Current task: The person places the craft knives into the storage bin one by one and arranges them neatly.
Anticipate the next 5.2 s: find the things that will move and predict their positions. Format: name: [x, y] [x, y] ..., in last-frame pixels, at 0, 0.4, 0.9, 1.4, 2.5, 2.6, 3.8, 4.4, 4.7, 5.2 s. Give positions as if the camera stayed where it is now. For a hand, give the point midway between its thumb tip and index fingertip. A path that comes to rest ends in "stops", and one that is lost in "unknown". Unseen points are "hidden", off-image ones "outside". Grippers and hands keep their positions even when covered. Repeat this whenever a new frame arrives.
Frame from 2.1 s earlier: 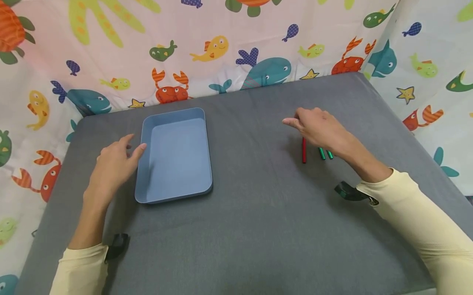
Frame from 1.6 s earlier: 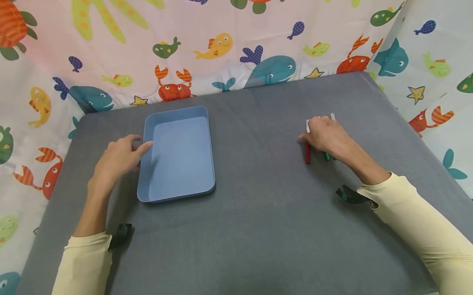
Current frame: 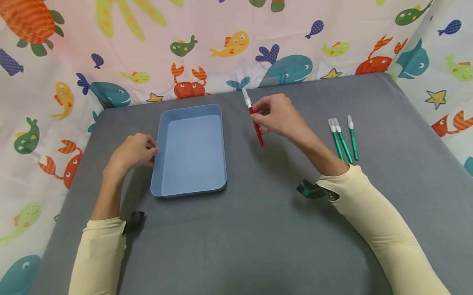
red craft knife: [253, 117] [214, 130] [183, 149] [164, 164] [165, 171] stops
right hand: [253, 118] [215, 130] [182, 150] [165, 161] [165, 170] [165, 170] [171, 155] [197, 143] [210, 137] [242, 124]

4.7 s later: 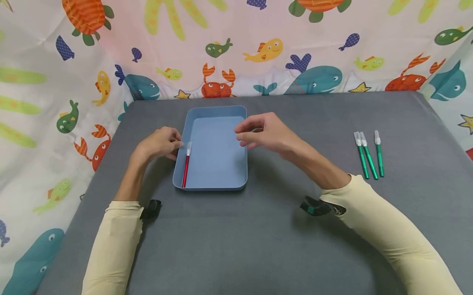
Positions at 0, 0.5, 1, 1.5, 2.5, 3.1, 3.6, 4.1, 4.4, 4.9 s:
green craft knife: [361, 155] [361, 155] [361, 155] [361, 155] [361, 155] [362, 155] [356, 153] [343, 149] [328, 147] [300, 144]
right hand: [239, 136] [271, 127] [315, 125] [344, 132] [360, 147] [358, 151] [353, 149] [340, 144] [327, 142] [301, 140]

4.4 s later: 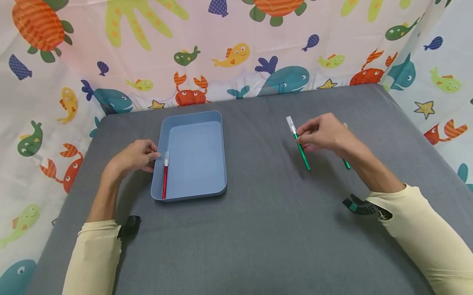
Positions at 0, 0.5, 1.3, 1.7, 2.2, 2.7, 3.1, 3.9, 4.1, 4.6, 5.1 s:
green craft knife: [299, 143] [271, 143] [208, 152] [188, 162] [173, 174] [169, 174] stops
right hand: [297, 139] [272, 139] [209, 149] [189, 160] [176, 171] [173, 173] [173, 173] [184, 157] [194, 151] [231, 142] [268, 136]

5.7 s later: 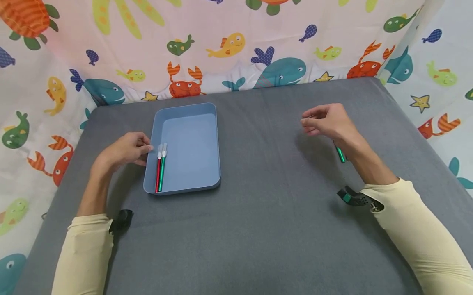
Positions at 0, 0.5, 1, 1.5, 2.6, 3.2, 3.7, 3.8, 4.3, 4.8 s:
green craft knife: [335, 141] [335, 141] [335, 141] [334, 141] [332, 140] [315, 137] [286, 135] [279, 134] [247, 138] [216, 146]
right hand: [302, 120] [324, 121] [332, 127] [332, 132] [329, 135] [312, 131] [285, 129] [277, 129] [245, 133] [215, 139]

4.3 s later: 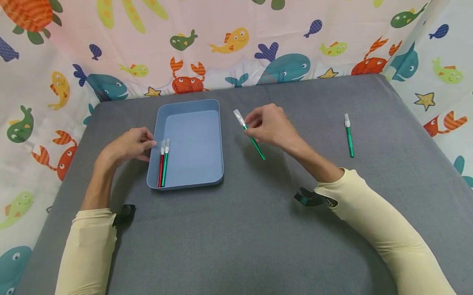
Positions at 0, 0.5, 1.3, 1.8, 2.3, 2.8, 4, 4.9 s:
green craft knife: [250, 135] [219, 142] [182, 155] [167, 162] stops
right hand: [248, 129] [218, 135] [182, 151] [168, 158] [168, 160] [165, 162] [204, 132] [296, 107]

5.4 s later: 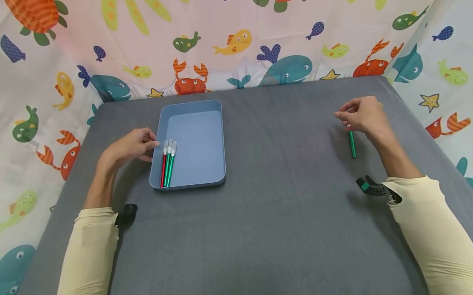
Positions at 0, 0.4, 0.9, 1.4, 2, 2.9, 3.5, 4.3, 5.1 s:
green craft knife: [351, 136] [351, 136] [351, 136] [353, 136] [342, 130] [298, 127] [272, 130] [233, 134] [189, 152]
right hand: [336, 115] [352, 125] [350, 134] [352, 132] [340, 127] [296, 123] [271, 127] [232, 132] [191, 150]

